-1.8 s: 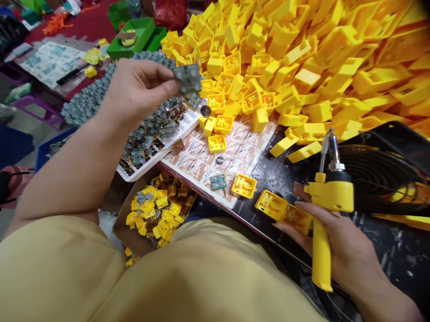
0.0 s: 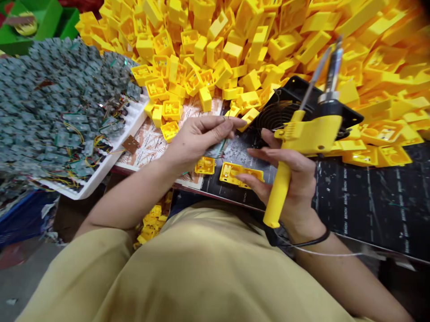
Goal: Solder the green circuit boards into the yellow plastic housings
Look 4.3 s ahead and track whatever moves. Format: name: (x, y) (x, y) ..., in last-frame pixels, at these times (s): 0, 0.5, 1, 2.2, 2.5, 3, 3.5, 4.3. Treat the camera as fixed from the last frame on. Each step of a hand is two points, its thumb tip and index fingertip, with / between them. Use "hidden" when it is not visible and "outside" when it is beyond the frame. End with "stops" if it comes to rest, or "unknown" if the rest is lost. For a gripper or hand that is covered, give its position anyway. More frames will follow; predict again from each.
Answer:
yellow soldering gun: (306, 139) (302, 169) (285, 208) (288, 194) (284, 190) (282, 194) (316, 175) (267, 151)
yellow plastic housing: (253, 177) (253, 177) (253, 177) (253, 177) (253, 177) (253, 177) (253, 177) (241, 168)
left hand: (238, 124)/(243, 130) (217, 169)/(215, 172) (221, 171)/(215, 173) (222, 161)/(220, 165) (227, 161)/(219, 166) (227, 161)/(217, 166) (227, 161)/(222, 160) (207, 142)/(206, 144)
right hand: (238, 179)/(263, 153) (271, 209)/(274, 187) (287, 219)/(289, 209) (293, 209)/(298, 193) (294, 201)/(296, 205) (287, 210)/(294, 210) (297, 210)/(315, 170) (241, 182)/(243, 165)

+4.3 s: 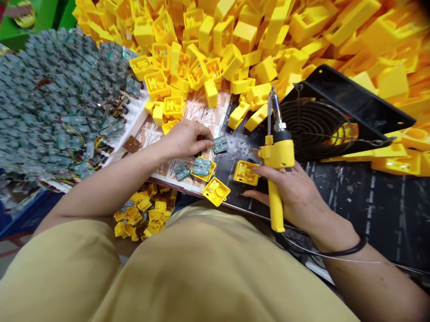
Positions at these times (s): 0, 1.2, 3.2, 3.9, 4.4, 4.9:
yellow soldering gun: (278, 157) (305, 200) (306, 208) (328, 207) (329, 202) (296, 205)
left hand: (211, 142)/(209, 144) (234, 157)/(233, 160) (231, 164)/(225, 168) (233, 168)/(225, 170) stops
right hand: (246, 188)/(249, 171) (309, 222)/(318, 223) (312, 225)/(320, 219) (317, 221)/(333, 221) (325, 222)/(362, 199) (303, 219)/(304, 211)

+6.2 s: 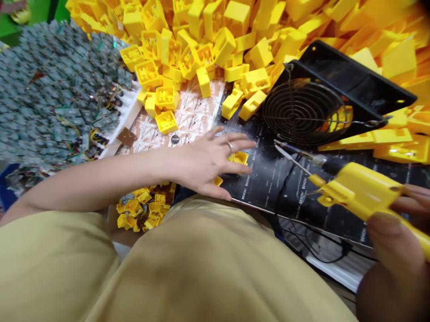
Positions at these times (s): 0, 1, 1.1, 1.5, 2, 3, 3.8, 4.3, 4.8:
yellow soldering gun: hidden hidden (308, 151) (271, 150) (279, 150) (249, 147) (274, 149) (276, 154) (261, 153)
yellow plastic housing: (239, 159) (239, 159) (239, 159) (248, 174) (253, 173) (242, 174) (257, 175) (261, 178) (258, 180)
yellow plastic housing: (166, 122) (172, 99) (173, 97) (219, 167) (222, 165) (227, 161) (234, 174) stops
yellow plastic housing: (150, 105) (150, 105) (150, 105) (150, 105) (150, 105) (159, 112) (203, 162) (216, 161) (216, 161)
left hand: (226, 188)/(243, 166) (187, 114)/(192, 90) (175, 109)/(175, 86) (208, 178)/(231, 154) (213, 173)/(234, 147) (170, 117)/(162, 107) (208, 170)/(212, 147) (140, 162)/(142, 163) (117, 168)/(115, 165)

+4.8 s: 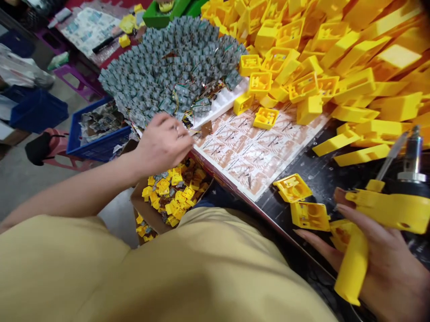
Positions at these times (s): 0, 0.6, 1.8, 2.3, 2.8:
yellow soldering gun: (380, 211) (320, 174) outside (414, 233) (391, 252)
yellow plastic housing: (343, 234) hidden (382, 235) stops
yellow plastic housing: (292, 189) (289, 190) (303, 187) stops
brown-backed circuit board: (204, 131) (203, 103) (356, 207) (270, 184) hidden
left hand: (191, 147)/(189, 144) (206, 106)/(201, 103) (370, 193)/(336, 182) (306, 179)/(300, 177) (290, 171)/(286, 172)
right hand: (300, 227)/(335, 199) (280, 199)/(296, 176) (333, 211)/(383, 212) unknown

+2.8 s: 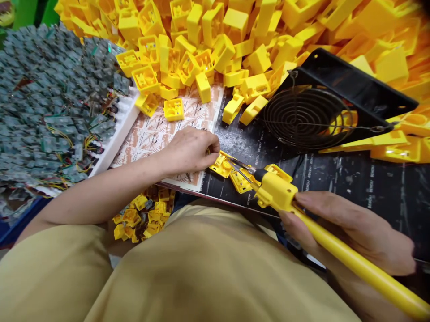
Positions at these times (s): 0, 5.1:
yellow soldering gun: (277, 191) (291, 160)
yellow plastic housing: (278, 174) (262, 180)
left hand: (213, 153)/(213, 154) (75, 125)/(66, 119)
right hand: (279, 209)/(288, 205) (268, 183)/(263, 173)

